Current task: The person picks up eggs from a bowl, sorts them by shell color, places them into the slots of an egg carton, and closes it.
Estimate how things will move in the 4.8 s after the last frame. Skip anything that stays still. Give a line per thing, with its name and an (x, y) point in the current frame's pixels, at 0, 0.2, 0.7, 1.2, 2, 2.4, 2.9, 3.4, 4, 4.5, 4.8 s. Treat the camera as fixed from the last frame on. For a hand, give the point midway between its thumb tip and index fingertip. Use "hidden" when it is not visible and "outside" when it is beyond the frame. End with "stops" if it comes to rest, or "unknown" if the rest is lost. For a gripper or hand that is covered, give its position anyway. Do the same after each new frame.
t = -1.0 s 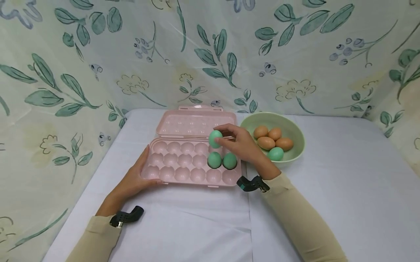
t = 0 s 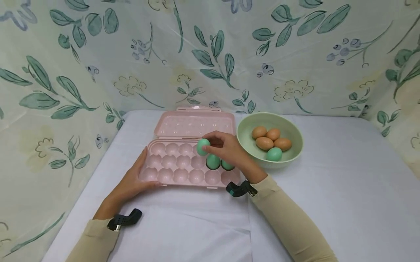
green egg: (203, 147) (202, 149) (199, 153) (199, 156) (197, 160) stops
right hand: (205, 144) (204, 146) (202, 150) (200, 152) (199, 157) (200, 156) (201, 153) (209, 148) (220, 138) (240, 137) (254, 139)

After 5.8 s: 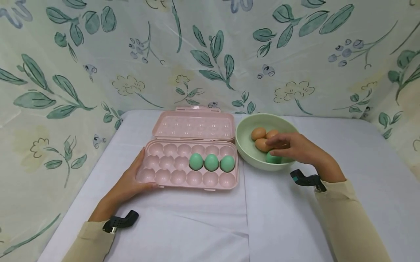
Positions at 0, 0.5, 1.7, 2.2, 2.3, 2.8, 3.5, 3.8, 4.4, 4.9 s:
green egg: (274, 156) (272, 157) (262, 157) (263, 157) (262, 157) (261, 154) (258, 147) (255, 146) (244, 142) (226, 138)
right hand: (272, 149) (270, 152) (265, 157) (265, 157) (265, 156) (263, 153) (261, 146) (258, 145) (247, 141) (228, 136)

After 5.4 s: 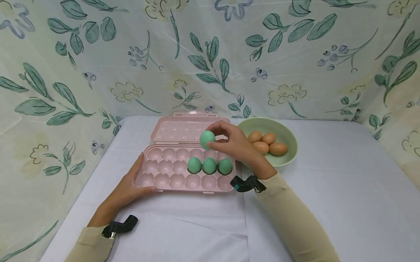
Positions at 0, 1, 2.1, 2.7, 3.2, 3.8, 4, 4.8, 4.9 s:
green egg: (207, 140) (185, 144) (181, 154) (180, 159) (179, 163) stops
right hand: (210, 138) (187, 142) (182, 152) (180, 157) (179, 161) (180, 163) (179, 162) (186, 149) (190, 146)

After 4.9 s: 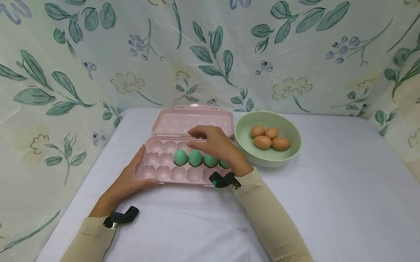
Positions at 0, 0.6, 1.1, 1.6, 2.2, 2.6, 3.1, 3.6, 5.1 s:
right hand: (191, 139) (227, 128) (251, 127) (262, 130) (266, 133) (263, 136) (260, 141) (259, 143) (257, 143)

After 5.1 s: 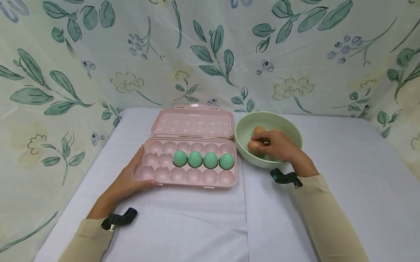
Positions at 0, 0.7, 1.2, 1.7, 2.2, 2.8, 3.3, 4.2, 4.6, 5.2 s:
brown egg: (256, 147) (252, 143) (250, 141) (246, 141) (242, 147) (233, 159) (230, 166) (226, 174) stops
right hand: (257, 144) (254, 141) (251, 139) (246, 139) (243, 146) (234, 158) (231, 165) (229, 174) (230, 174) (232, 168)

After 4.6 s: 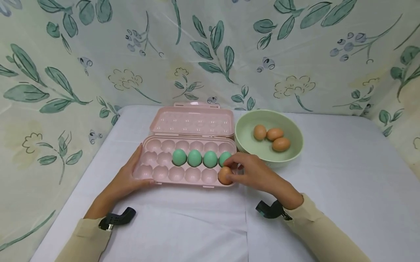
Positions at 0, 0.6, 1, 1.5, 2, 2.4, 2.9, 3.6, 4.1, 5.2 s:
brown egg: (260, 132) (260, 132) (260, 132) (260, 132) (260, 132) (260, 132) (260, 132) (260, 132) (259, 133) (254, 141)
right hand: (230, 173) (232, 167) (233, 165) (240, 158) (249, 141) (254, 130) (257, 123) (262, 121) (262, 124) (255, 134)

